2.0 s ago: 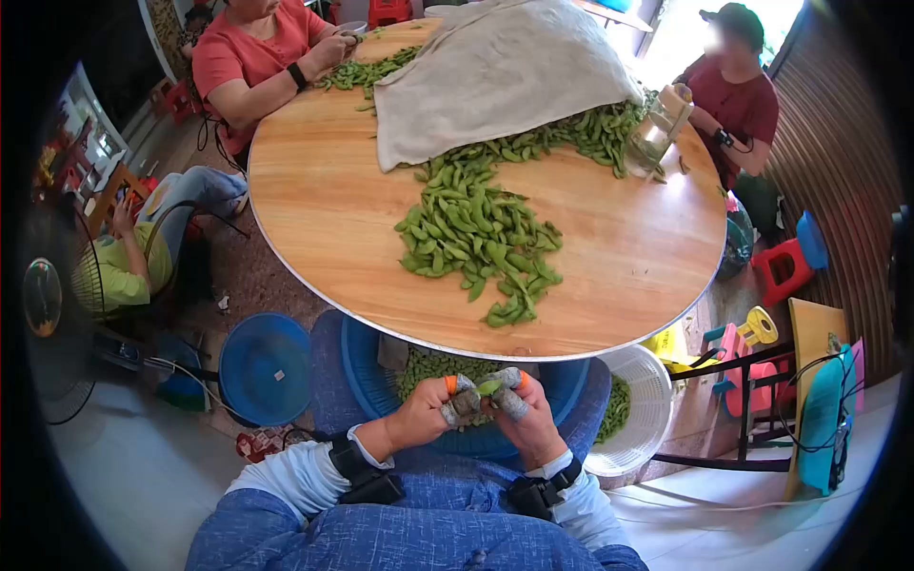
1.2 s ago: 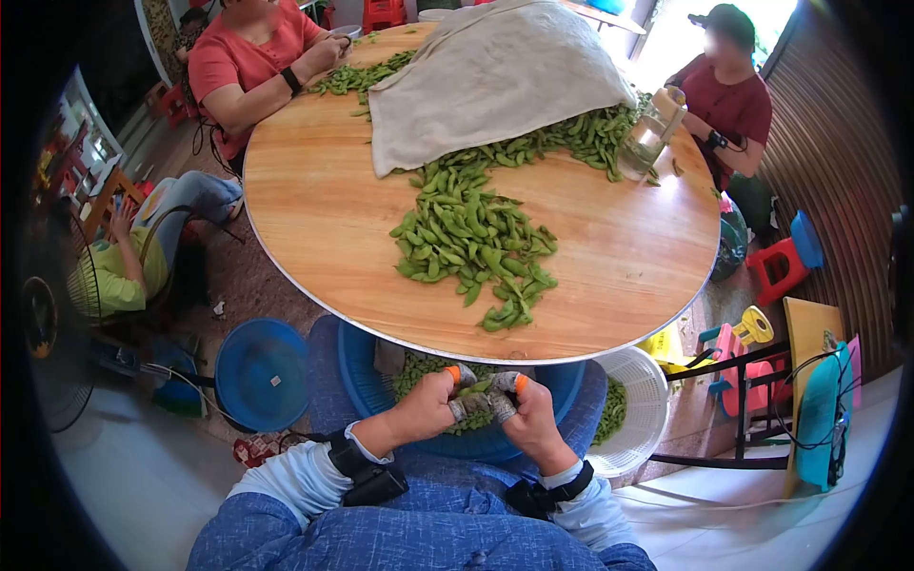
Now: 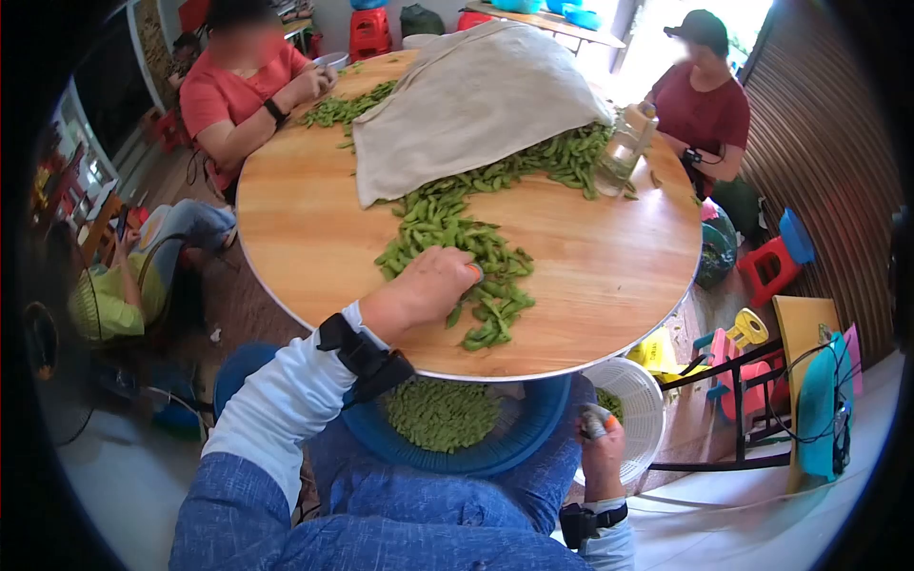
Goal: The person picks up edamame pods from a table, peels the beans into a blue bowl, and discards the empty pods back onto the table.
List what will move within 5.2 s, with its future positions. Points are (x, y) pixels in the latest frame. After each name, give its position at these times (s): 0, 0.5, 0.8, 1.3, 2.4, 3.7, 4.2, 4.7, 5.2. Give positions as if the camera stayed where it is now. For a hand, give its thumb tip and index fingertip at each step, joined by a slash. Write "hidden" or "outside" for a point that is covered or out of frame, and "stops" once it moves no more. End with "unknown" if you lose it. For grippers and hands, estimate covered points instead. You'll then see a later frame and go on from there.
green edamame pod: hidden hidden (462, 365) (471, 397) (469, 404) hidden hidden hidden hidden
left hand: (452, 289)/(460, 284) (436, 251)/(440, 241) (462, 355)/(465, 341) (469, 397)/(462, 366) (465, 411)/(472, 392) (475, 309)/(492, 294) (461, 392)/(462, 397) (461, 411)/(461, 417) (464, 423)/(468, 402)
right hand: (588, 415)/(585, 407) (533, 396)/(527, 382) (493, 396)/(485, 384) (479, 410)/(470, 398) (477, 415)/(470, 400) (600, 418)/(600, 413) (492, 412)/(481, 397) (481, 421)/(468, 408) (478, 415)/(473, 404)

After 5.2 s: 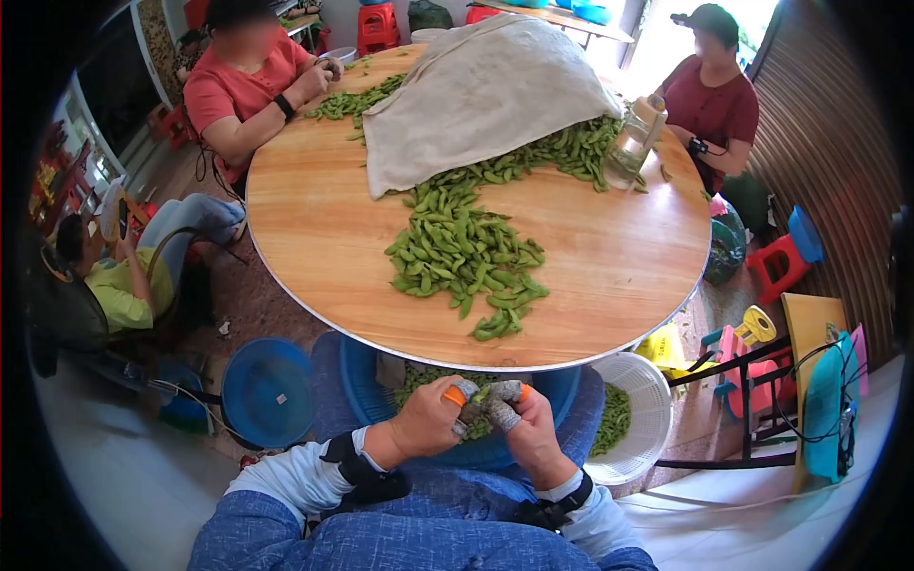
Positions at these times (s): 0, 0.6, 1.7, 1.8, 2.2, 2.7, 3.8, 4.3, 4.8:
green edamame pod: hidden hidden hidden hidden (477, 302) (478, 345) (474, 389) (480, 391) (482, 386)
left hand: (473, 413)/(478, 392) (470, 411)/(469, 407) (486, 308)/(488, 300) (483, 308)/(485, 299) (469, 313)/(471, 294) (471, 353)/(471, 338) (470, 390)/(466, 395) (476, 396)/(471, 398) (474, 395)/(480, 394)
right hand: (488, 404)/(483, 393) (482, 416)/(475, 402) (602, 409)/(601, 398) (587, 403)/(585, 389) (522, 376)/(517, 356) (482, 359)/(477, 345) (489, 394)/(479, 392) (489, 399)/(478, 387) (490, 394)/(480, 379)

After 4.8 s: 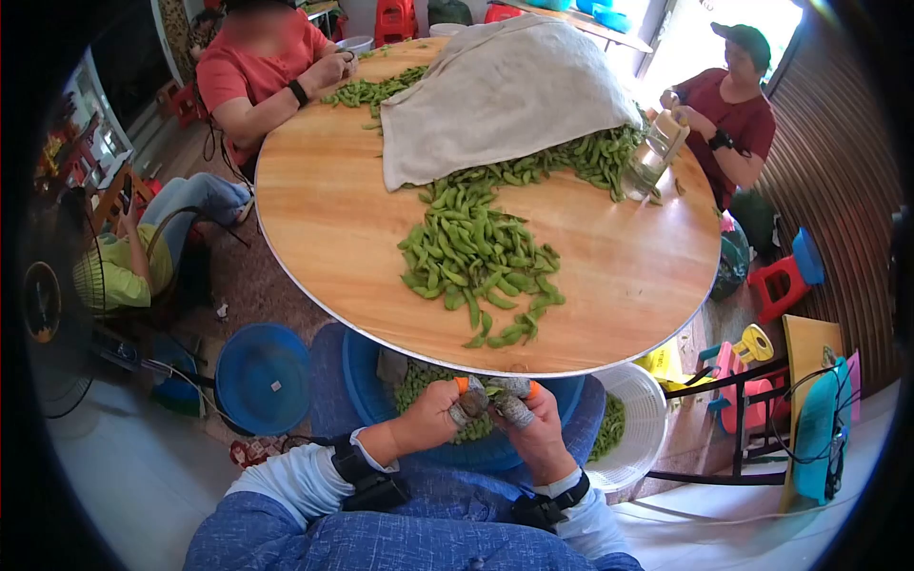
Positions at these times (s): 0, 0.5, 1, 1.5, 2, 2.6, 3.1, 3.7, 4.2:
green edamame pod: (493, 391) (483, 399) (475, 403) hidden hidden hidden hidden hidden hidden
left hand: (484, 399)/(489, 398) (491, 406)/(488, 404) (467, 398)/(471, 404) (467, 404)/(472, 387) (486, 283)/(478, 278) (498, 400)/(505, 383) (473, 416)/(488, 393) stops
right hand: (502, 400)/(492, 384) (493, 409)/(483, 396) (488, 413)/(482, 400) (620, 409)/(623, 401) (589, 420)/(592, 406) (522, 386)/(515, 375) (516, 395)/(506, 393) (520, 404)/(510, 401) (519, 407)/(506, 404)

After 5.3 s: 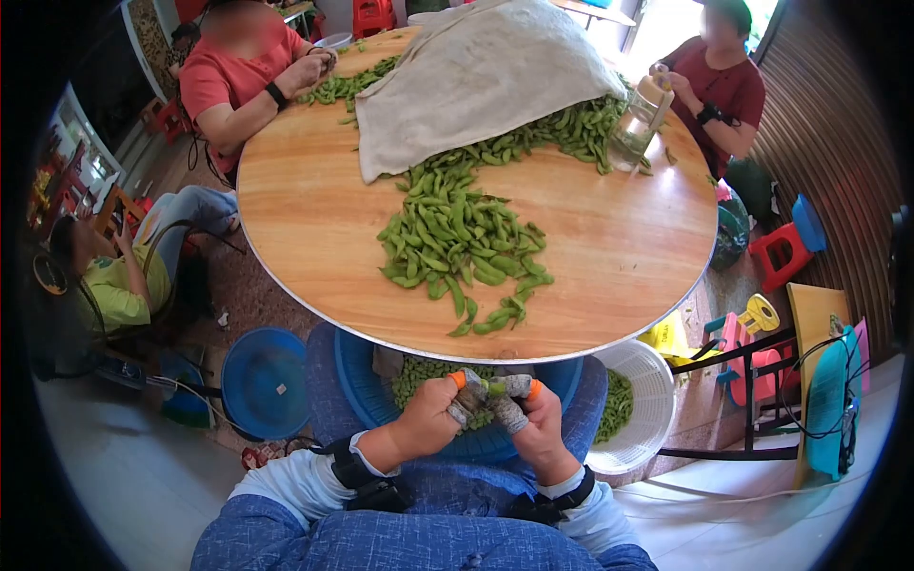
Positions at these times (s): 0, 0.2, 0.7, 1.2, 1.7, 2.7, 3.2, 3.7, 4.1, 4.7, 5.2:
green edamame pod: (494, 387) (481, 392) (492, 384) (481, 384) (471, 390) hidden hidden hidden hidden hidden hidden
green edamame pod: hidden hidden hidden hidden hidden hidden (471, 333) (471, 383) (461, 385) (472, 402) (476, 397)
left hand: (486, 395)/(492, 383) (472, 380)/(483, 391) (477, 407)/(481, 393) (470, 386)/(473, 388) (464, 392)/(470, 401) (488, 281)/(486, 280) (468, 320)/(468, 294) (467, 393)/(467, 367) (460, 375)/(471, 364) (466, 415)/(464, 419) (447, 415)/(457, 401)
right hand: (495, 401)/(489, 388) (492, 408)/(486, 393) (491, 400)/(484, 393) (479, 405)/(471, 389) (482, 409)/(476, 394) (615, 408)/(615, 399) (526, 405)/(526, 370) (484, 402)/(476, 382) (477, 405)/(469, 397) (488, 405)/(479, 393) (494, 402)/(484, 404)

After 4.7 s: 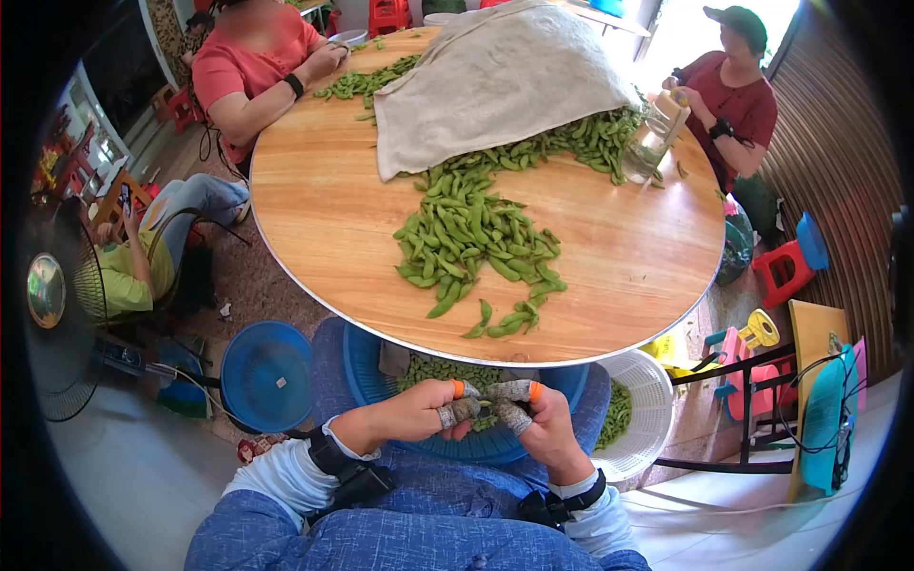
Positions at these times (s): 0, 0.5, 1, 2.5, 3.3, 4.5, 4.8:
left hand: (478, 416)/(475, 420) (458, 415)/(469, 402) (458, 419)/(465, 410) (472, 415)/(470, 400) (473, 389)/(479, 408) (453, 412)/(457, 396) (514, 293)/(523, 282)
right hand: (501, 407)/(492, 395) (508, 404)/(497, 406) (506, 407)/(500, 406) (497, 406)/(487, 400) (498, 413)/(492, 396) (638, 407)/(637, 403) (629, 423)/(628, 424)

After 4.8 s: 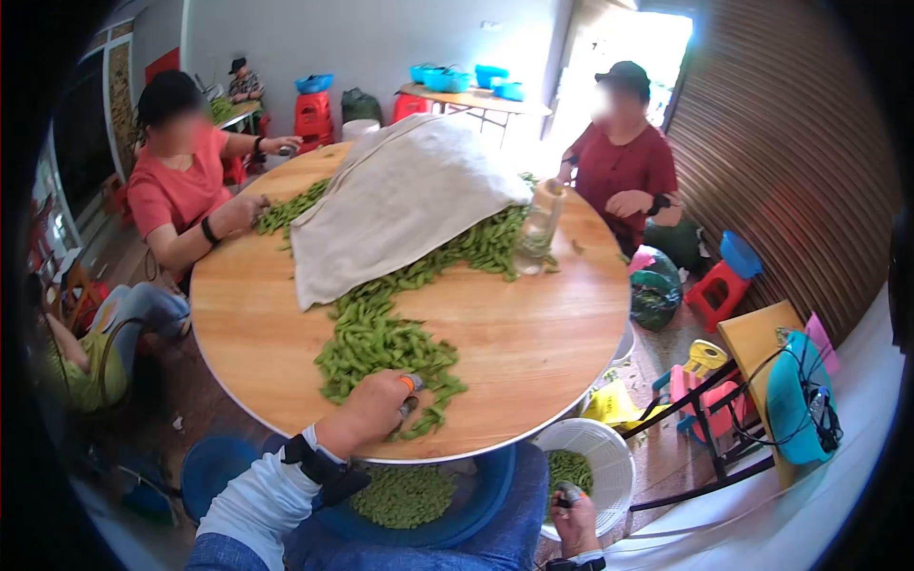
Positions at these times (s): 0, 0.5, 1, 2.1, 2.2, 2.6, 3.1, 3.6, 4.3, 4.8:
green edamame pod: hidden hidden hidden hidden hidden (404, 420) (406, 472) (408, 462) (411, 485) (414, 484)
left hand: (414, 401)/(420, 390) (378, 554)/(399, 520) unknown
right hand: (567, 487)/(566, 488) (575, 543)/(565, 531) outside (459, 521)/(449, 510) (455, 515)/(445, 502) (440, 463)/(425, 443) (429, 466)/(419, 455) (423, 468)/(422, 450) (429, 485)/(419, 480) (428, 481)/(420, 476)

